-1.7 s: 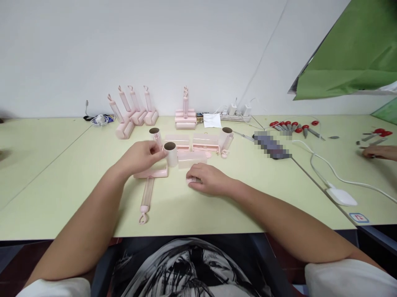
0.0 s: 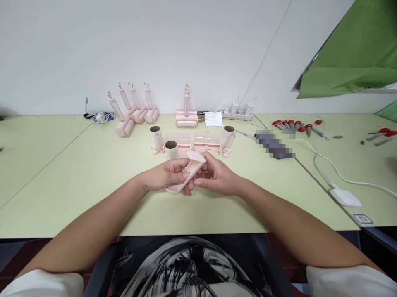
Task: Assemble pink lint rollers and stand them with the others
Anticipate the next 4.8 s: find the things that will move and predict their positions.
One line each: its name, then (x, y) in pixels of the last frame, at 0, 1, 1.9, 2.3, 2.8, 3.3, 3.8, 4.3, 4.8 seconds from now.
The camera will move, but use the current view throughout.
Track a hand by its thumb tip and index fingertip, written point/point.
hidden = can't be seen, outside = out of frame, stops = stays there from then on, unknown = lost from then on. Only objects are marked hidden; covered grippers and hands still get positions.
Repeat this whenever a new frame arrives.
pink roller holder frame: (189, 173) (196, 164) (195, 167) stops
clear pink handle tube: hidden (210, 168) (204, 174) (210, 158) (204, 174) (200, 174) (196, 168) (197, 174) (196, 172)
pink hanging loop cap: hidden hidden hidden hidden hidden hidden (213, 166) (206, 172) (208, 169)
left hand: (194, 178)/(195, 179) (194, 166)/(191, 168) (194, 180)/(191, 181) (193, 180)/(190, 181) (201, 177)/(203, 172) (200, 179)/(203, 171) (189, 166)/(183, 167) (202, 179)/(196, 176) (203, 176)/(204, 172)
right hand: (194, 184)/(192, 166) (212, 178)/(221, 176) (208, 181)/(210, 181) (208, 164)/(216, 165) (200, 185)/(200, 183) (201, 186)/(199, 182) (210, 165)/(219, 170) (201, 177)/(207, 185) (204, 175)/(211, 181)

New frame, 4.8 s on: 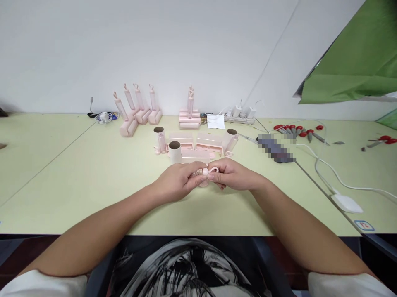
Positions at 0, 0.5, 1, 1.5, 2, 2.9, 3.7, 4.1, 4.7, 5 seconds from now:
white adhesive paper roll: (175, 153) (175, 153) (175, 153) (175, 153) (175, 153) (175, 153) (175, 153) (175, 153) (167, 143) (141, 133)
clear pink handle tube: (198, 173) (168, 167) (168, 169) (164, 157) (165, 161) (168, 162) stops
pink hanging loop cap: (210, 171) (207, 168) (204, 170) (174, 168) (177, 169) stops
pink round end cap: (203, 183) (203, 183) (203, 183) (203, 183) (203, 183) (203, 183) (203, 183) (203, 183) (200, 182) (200, 170)
left hand: (205, 177)/(206, 174) (167, 171)/(173, 166) (165, 168)/(167, 164) (167, 161)/(170, 153) (170, 165)/(168, 156) (158, 172)/(150, 171) (166, 148)/(171, 146) (166, 149)/(170, 146) (158, 139)/(155, 140) (120, 118)/(123, 122)
right hand: (207, 177)/(213, 183) (203, 170)/(214, 170) (204, 171)/(207, 173) (176, 165)/(177, 166) (178, 169)/(180, 168) (215, 154)/(219, 159) (207, 183)/(203, 183) (208, 186)/(206, 187) (207, 187)/(208, 191) (202, 177)/(204, 179)

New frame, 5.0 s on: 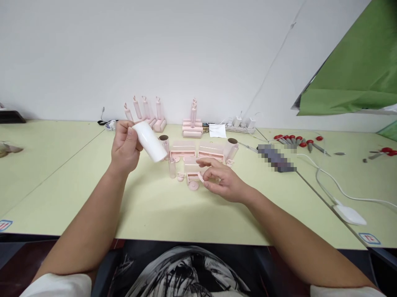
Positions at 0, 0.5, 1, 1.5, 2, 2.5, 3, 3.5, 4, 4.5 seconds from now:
white adhesive paper roll: (150, 141) (192, 193) (192, 188) (192, 188) (193, 187) (189, 183) (185, 173) (193, 174) (189, 161) (196, 158)
pink round end cap: (202, 177) (207, 169) (200, 171) (199, 172) (199, 172) (194, 164) (187, 158) (180, 152) (173, 146) (176, 152)
pink round end cap: (193, 186) hidden hidden hidden hidden hidden (199, 191) (202, 182) (206, 171) (216, 163)
left hand: (132, 128)/(133, 130) (205, 189)/(197, 175) (204, 183)/(192, 172) (204, 184)/(194, 169) (204, 183)/(195, 168) (197, 170)/(191, 162) (184, 153)/(181, 155) (184, 156)/(178, 157) (174, 148)/(168, 148) (183, 160)/(171, 151)
right hand: (204, 183)/(206, 185) (209, 170)/(205, 162) (205, 176)/(206, 176) (205, 177)/(203, 177) (205, 180)/(202, 168) (209, 175)/(208, 156) (201, 199)/(203, 200) (201, 198)/(193, 192) (201, 176)/(209, 177) (215, 164)/(221, 161)

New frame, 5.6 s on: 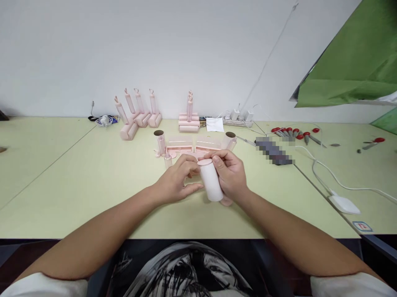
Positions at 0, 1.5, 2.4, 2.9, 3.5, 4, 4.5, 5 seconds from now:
white adhesive paper roll: (211, 180) (192, 171) (196, 178) (197, 180) (196, 179) (194, 180) (200, 201) (199, 192)
pink roller holder frame: (204, 171) (204, 171) (204, 171) (204, 171) (204, 171) (204, 171) (204, 171) (210, 182)
pink round end cap: (226, 201) (272, 205) (196, 163) (200, 164) (202, 163) (199, 169) (208, 198) (205, 186)
left hand: (202, 188)/(203, 175) (186, 168)/(197, 156) (191, 157)/(208, 171) (194, 159)/(206, 179) (194, 161)/(204, 181) (196, 166)/(202, 182) (211, 197)/(205, 208) (205, 186)/(212, 199)
right hand: (213, 156)/(211, 158) (265, 207)/(260, 196) (201, 169)/(203, 169) (204, 170)/(202, 169) (207, 171)/(205, 167) (206, 177)/(198, 166) (200, 175)/(197, 170) (202, 169)/(209, 173)

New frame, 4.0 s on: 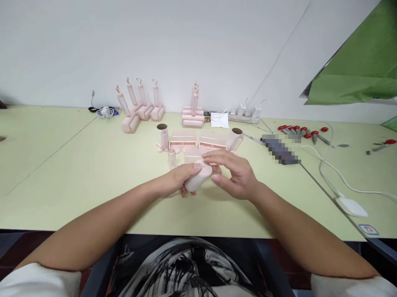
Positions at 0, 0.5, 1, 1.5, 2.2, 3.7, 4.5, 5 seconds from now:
white adhesive paper roll: (198, 177) (205, 198) (203, 189) (197, 177) (198, 172) (207, 183) (209, 179) (210, 185)
pink roller holder frame: (212, 168) (212, 168) (215, 180) (212, 173) (218, 169) (220, 184) (223, 181) (226, 187)
pink round end cap: (204, 165) (212, 195) (209, 183) (203, 164) (205, 172) hidden (203, 158) (206, 161)
left hand: (202, 163)/(205, 179) (217, 195)/(208, 206) (210, 183)/(216, 197) (202, 160)/(206, 176) (208, 178)/(198, 169) (212, 207)/(218, 160) (216, 205)/(214, 158) (217, 215)/(220, 176)
right hand: (212, 175)/(204, 163) (204, 172)/(200, 167) (206, 166)/(213, 170) (209, 166)/(204, 153) (219, 149)/(208, 146) (208, 153)/(202, 157) (211, 155)/(208, 153) (218, 156)/(210, 157)

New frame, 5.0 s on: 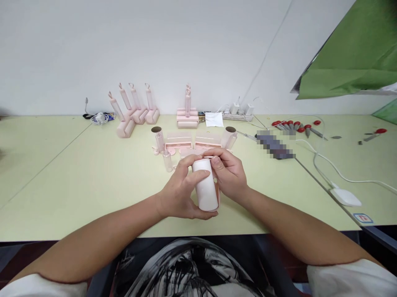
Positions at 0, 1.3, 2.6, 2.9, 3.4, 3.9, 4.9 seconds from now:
white adhesive paper roll: (205, 185) (209, 188) (189, 169) (218, 165) (221, 160) (220, 159) (212, 164)
pink roller holder frame: (216, 186) (219, 186) (203, 168) (210, 164) (211, 158) (211, 158) (202, 167)
clear pink handle tube: (168, 162) (168, 162) (168, 162) (168, 162) (168, 159) (170, 155) (191, 172)
left hand: (214, 214)/(214, 175) (217, 211)/(219, 180) (202, 209)/(193, 151) (212, 196)/(207, 155) (173, 160)/(172, 142) (179, 153)/(176, 147) (197, 176)/(196, 176)
right hand: (212, 156)/(204, 157) (210, 150)/(205, 160) (205, 162)/(189, 159) (218, 155)/(201, 165) (217, 147)/(210, 156) (216, 149)/(209, 154) (200, 164)/(201, 157)

